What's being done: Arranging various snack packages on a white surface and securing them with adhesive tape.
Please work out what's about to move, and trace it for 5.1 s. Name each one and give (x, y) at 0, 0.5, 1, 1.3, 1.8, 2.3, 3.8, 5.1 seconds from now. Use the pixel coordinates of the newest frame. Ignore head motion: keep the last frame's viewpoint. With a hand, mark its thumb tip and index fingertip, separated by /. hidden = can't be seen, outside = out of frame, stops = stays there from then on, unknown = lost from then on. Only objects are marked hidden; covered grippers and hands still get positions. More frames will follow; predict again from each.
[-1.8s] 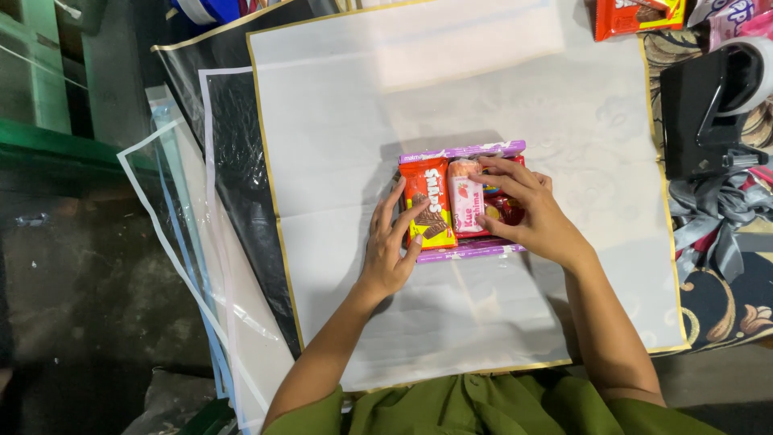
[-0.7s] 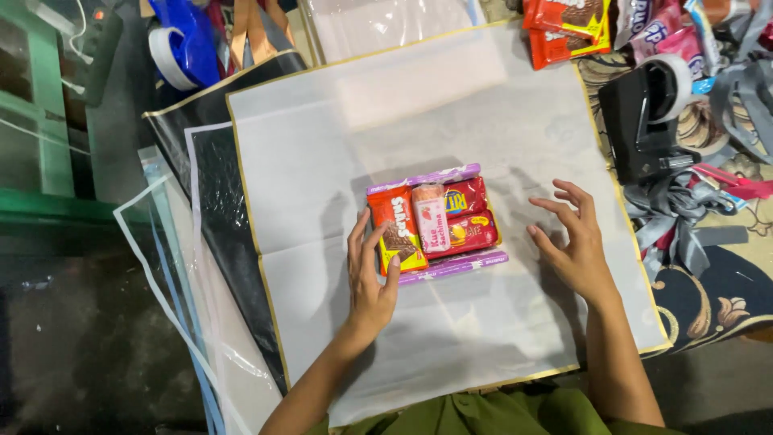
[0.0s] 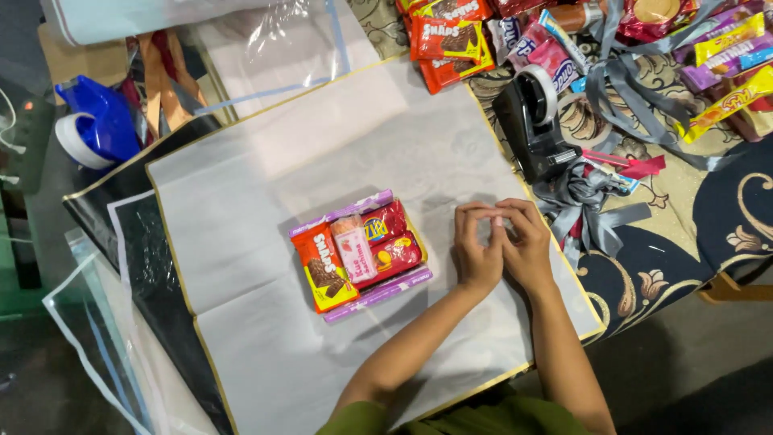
long grey satin ribbon: (628, 91) (628, 91) (628, 91) (628, 91) (628, 91) (618, 70) (649, 49) (649, 49)
left hand: (497, 222)/(496, 223) (506, 217)/(504, 210) (510, 218)/(497, 186) (508, 218)/(496, 185) (519, 195)/(495, 175) (542, 182)/(554, 191) (572, 200)/(565, 217) (572, 218)/(562, 228)
right hand: (495, 222)/(492, 216) (499, 212)/(502, 200) (505, 209)/(531, 182) (510, 209)/(534, 184) (549, 212)/(642, 213) (616, 62)/(617, 55) outside outside

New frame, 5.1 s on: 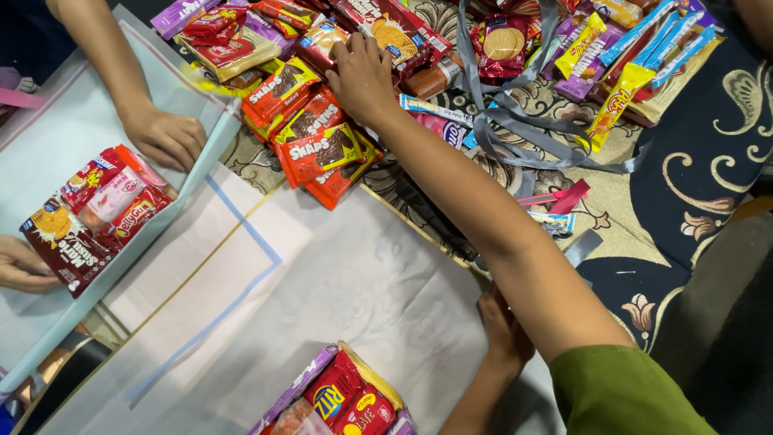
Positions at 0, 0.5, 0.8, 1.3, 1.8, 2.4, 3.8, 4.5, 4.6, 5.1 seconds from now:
maroon Marie Susu biscuit pack: (329, 51) (329, 51) (329, 51) (329, 51) (329, 51) (329, 51) (329, 51) (329, 51) (330, 62) (339, 37)
left hand: (522, 294)/(518, 304) (514, 286)/(491, 260) (497, 283)/(456, 258) (494, 272)/(460, 243) (494, 268)/(463, 240) (471, 265)/(446, 239) (486, 271)/(459, 244) stops
right hand: (327, 71)/(335, 60) (349, 37)/(343, 28) (431, 86)/(421, 75) (428, 76)/(408, 46) (372, 53)/(332, 39) (218, 42)/(206, 27) (375, 31)/outside (352, 115)/(323, 63) (346, 100)/(321, 69) (363, 43)/(344, 23)

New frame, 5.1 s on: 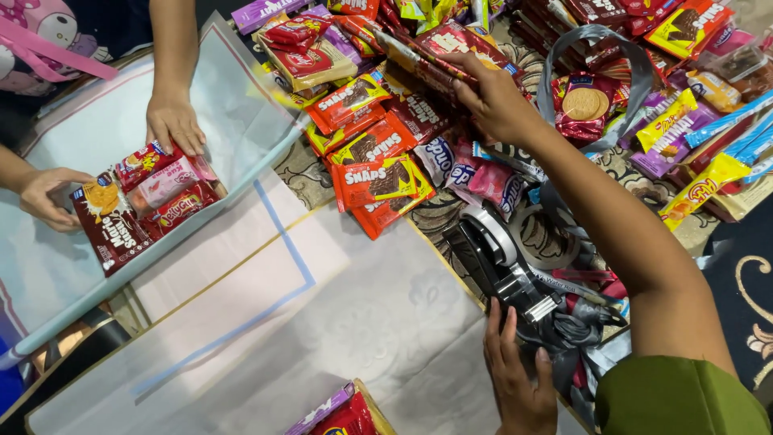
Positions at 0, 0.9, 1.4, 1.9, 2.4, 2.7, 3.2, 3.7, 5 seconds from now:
red Biskuat biscuit packets: (294, 33) (301, 20) (302, 16) outside (510, 282) (536, 428) outside outside outside
maroon Marie Susu biscuit pack: (423, 66) (429, 90) (429, 90) (429, 90) (429, 90) (429, 90) hidden hidden hidden
right hand: (455, 84)/(440, 60) (288, 40)/(282, 32) (301, 35)/(273, 23) outside (583, 292)/(549, 260) outside outside outside outside/(347, 416)

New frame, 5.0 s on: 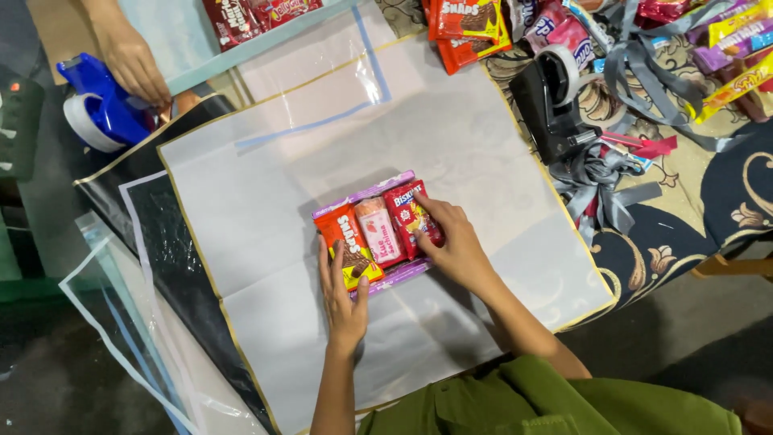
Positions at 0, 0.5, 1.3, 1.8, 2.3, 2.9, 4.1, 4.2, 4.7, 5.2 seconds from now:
left hand: (363, 276)/(341, 241) (367, 281)/(350, 245) (379, 280)/(362, 249) (371, 281)/(359, 252) (343, 275)/(326, 246) (343, 276)/(332, 248) (346, 277)/(340, 245) (347, 276)/(342, 246) (361, 282)/(345, 252) (411, 281)/(392, 247)
right hand: (416, 233)/(414, 191) (405, 242)/(411, 197) (423, 239)/(425, 191) (429, 225)/(423, 197) (431, 225)/(425, 194) (430, 224)/(424, 195) (423, 244)/(422, 195) stops

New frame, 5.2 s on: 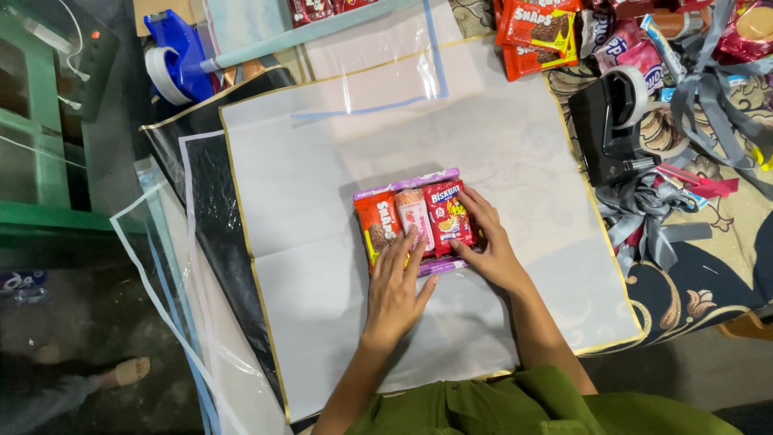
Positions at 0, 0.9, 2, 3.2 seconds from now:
left hand: (438, 275)/(425, 238) (475, 367)/(459, 359) (433, 244)/(431, 208) (393, 243)/(382, 210)

